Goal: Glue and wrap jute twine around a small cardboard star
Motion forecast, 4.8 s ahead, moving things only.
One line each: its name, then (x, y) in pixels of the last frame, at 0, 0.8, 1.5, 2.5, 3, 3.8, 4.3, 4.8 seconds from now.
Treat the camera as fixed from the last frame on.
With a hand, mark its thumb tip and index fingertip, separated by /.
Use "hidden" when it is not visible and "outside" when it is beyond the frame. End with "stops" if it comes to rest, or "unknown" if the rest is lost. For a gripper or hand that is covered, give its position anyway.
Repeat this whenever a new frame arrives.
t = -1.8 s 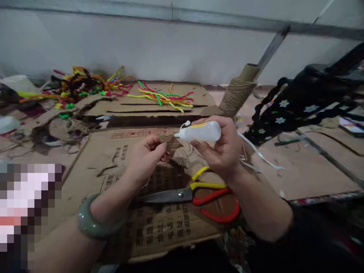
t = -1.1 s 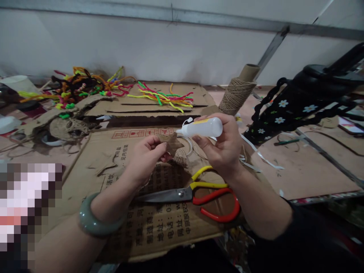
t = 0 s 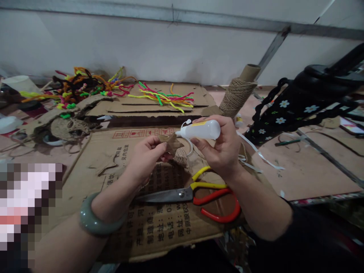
white glue bottle with yellow label: (200, 130) (199, 131) (198, 132) (202, 131) (202, 130) (203, 130) (194, 141) (200, 134)
small cardboard star with jute twine: (171, 143) (171, 143) (170, 142) (167, 140) (165, 137) stops
left hand: (173, 144)/(167, 147) (171, 143)/(165, 146) (171, 143)/(164, 147) (167, 139)/(163, 141) (164, 138)/(158, 142) (162, 137)/(155, 139) (163, 137)/(157, 137) (164, 137)/(158, 140)
right hand: (191, 142)/(203, 122) (190, 144)/(202, 123) (189, 145)/(201, 125) (192, 143)/(205, 122) (192, 142)/(205, 121) (193, 143)/(205, 122) (184, 154)/(195, 133) (189, 147)/(202, 125)

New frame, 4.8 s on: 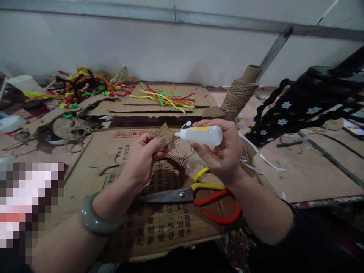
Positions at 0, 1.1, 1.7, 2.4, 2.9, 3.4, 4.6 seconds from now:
small cardboard star with jute twine: (165, 136) (168, 140) (168, 139) (173, 146) (174, 148) (171, 144) (176, 149)
left hand: (165, 137)/(159, 140) (171, 140)/(167, 141) (169, 139)/(165, 140) (176, 144)/(171, 146) (177, 147)/(174, 148) (171, 142)/(165, 144) (178, 151)/(178, 149)

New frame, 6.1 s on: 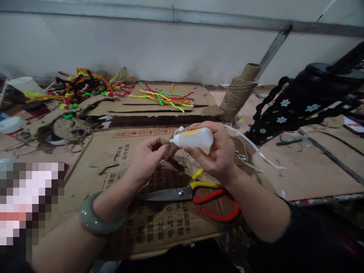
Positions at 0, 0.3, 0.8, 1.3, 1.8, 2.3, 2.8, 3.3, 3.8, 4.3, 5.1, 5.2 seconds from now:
white glue bottle with yellow label: (193, 138) (197, 134) (197, 134) (196, 137) (197, 135) (200, 134) (198, 134) (197, 135) (197, 135) (195, 137) (198, 132) (197, 132)
left hand: (172, 146)/(171, 149) (175, 146)/(174, 148) (173, 143)/(170, 146) (179, 150)/(181, 148) (171, 145)/(173, 148) (171, 143)/(170, 148) (179, 151)/(179, 149) (178, 150)/(172, 148) (175, 148)/(170, 146) (176, 148)/(171, 147) (176, 148)/(172, 145) (175, 148)/(168, 145)
right hand: (184, 151)/(195, 128) (187, 146)/(199, 125) (188, 146)/(199, 125) (186, 150)/(198, 127) (186, 149)/(199, 126) (189, 147)/(203, 124) (189, 147)/(201, 125) (188, 148)/(200, 126) (188, 148)/(200, 126) (186, 149)/(197, 127) (188, 144)/(199, 125) (188, 144)/(199, 125)

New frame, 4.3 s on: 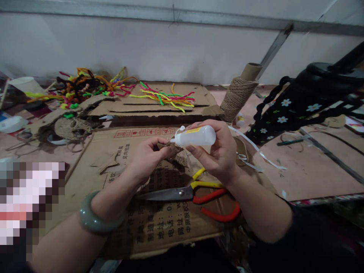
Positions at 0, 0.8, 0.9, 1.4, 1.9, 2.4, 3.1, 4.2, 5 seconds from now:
white glue bottle with yellow label: (195, 136) (198, 132) (198, 132) (195, 136) (192, 138) (192, 138) (192, 139) (198, 135) (204, 131)
left hand: (177, 148)/(171, 147) (176, 148)/(172, 145) (175, 147)/(168, 145) (177, 146)/(171, 147) (179, 149)/(177, 148) (179, 151)/(178, 148) (178, 151)/(177, 148) (172, 147)/(180, 138) (175, 145)/(183, 138)
right hand: (186, 148)/(197, 126) (189, 144)/(200, 125) (189, 144)/(200, 125) (185, 148)/(196, 128) (184, 151)/(194, 130) (183, 151)/(193, 131) (183, 153)/(193, 131) (188, 148)/(201, 126) (197, 141)/(211, 121)

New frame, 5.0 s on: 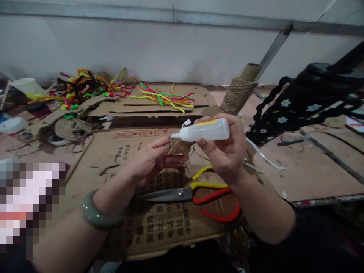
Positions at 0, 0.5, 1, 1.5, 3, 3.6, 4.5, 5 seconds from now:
white glue bottle with yellow label: (204, 131) (202, 132) (197, 135) (199, 136) (200, 135) (202, 134) (199, 137) (199, 136)
small cardboard star with jute twine: (179, 146) (179, 146) (176, 147) (175, 147) (175, 146) (176, 148) (172, 142) (173, 144)
left hand: (175, 145)/(183, 139) (175, 144)/(183, 137) (177, 147)/(180, 140) (168, 141)/(183, 141) (167, 139)/(180, 132) (171, 148)/(180, 130) (165, 136)/(174, 129) (167, 136)/(176, 131)
right hand: (196, 141)/(211, 121) (193, 144)/(208, 122) (189, 148)/(201, 126) (190, 147)/(203, 125) (191, 149)/(206, 126) (193, 149)/(209, 126) (190, 152)/(203, 128) (190, 151)/(203, 126)

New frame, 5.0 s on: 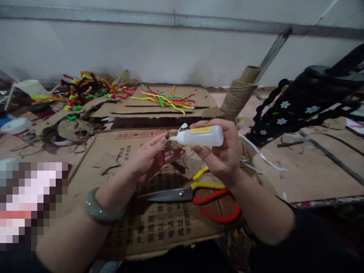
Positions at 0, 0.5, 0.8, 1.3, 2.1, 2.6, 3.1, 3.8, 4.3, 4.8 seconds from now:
white glue bottle with yellow label: (200, 136) (200, 134) (200, 136) (205, 130) (203, 132) (203, 134) (202, 135) (200, 137) (206, 129) (203, 134)
small cardboard star with jute twine: (173, 145) (172, 142) (171, 143) (174, 142) (173, 142) (173, 143) (171, 142) (169, 139) stops
right hand: (191, 152)/(204, 128) (190, 151)/(203, 126) (191, 147)/(204, 124) (195, 143)/(209, 122) (194, 144)/(208, 123) (194, 147)/(208, 125) (194, 148)/(207, 125) (192, 148)/(204, 127) (197, 140)/(211, 121) (195, 140)/(205, 128)

